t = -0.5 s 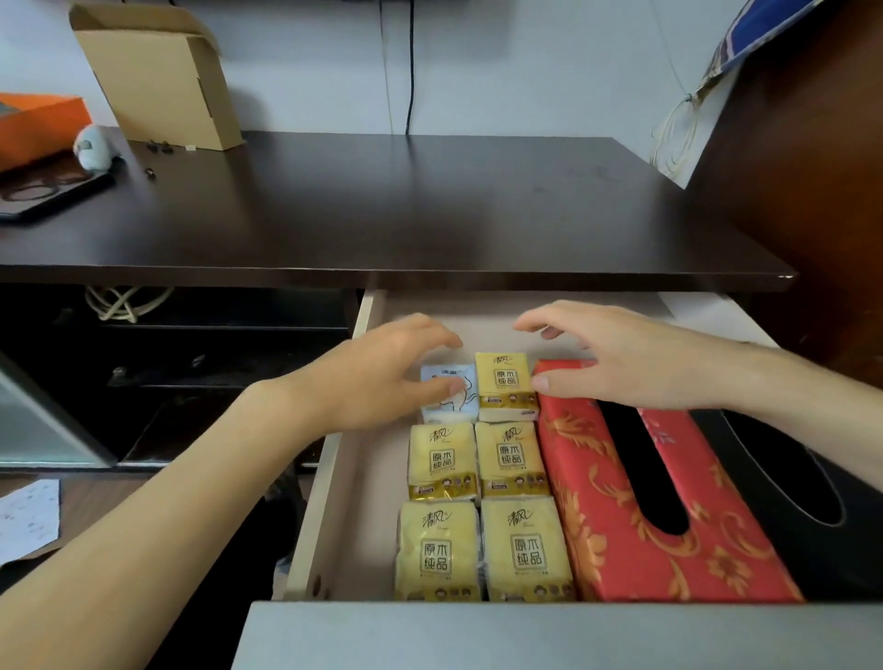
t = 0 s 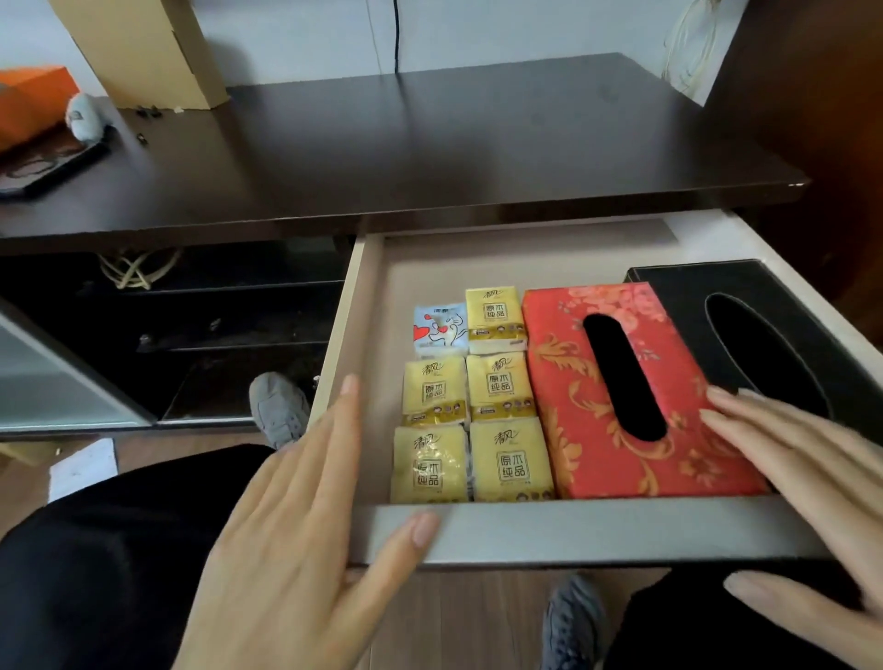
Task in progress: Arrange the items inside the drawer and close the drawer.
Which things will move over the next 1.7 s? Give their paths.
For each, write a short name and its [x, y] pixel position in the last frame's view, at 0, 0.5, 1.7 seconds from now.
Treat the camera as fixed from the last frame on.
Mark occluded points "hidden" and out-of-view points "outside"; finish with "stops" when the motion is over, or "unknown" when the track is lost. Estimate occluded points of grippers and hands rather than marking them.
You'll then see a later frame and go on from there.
drawer with a gray-edged dark front: [578, 368] [592, 343] [537, 291]

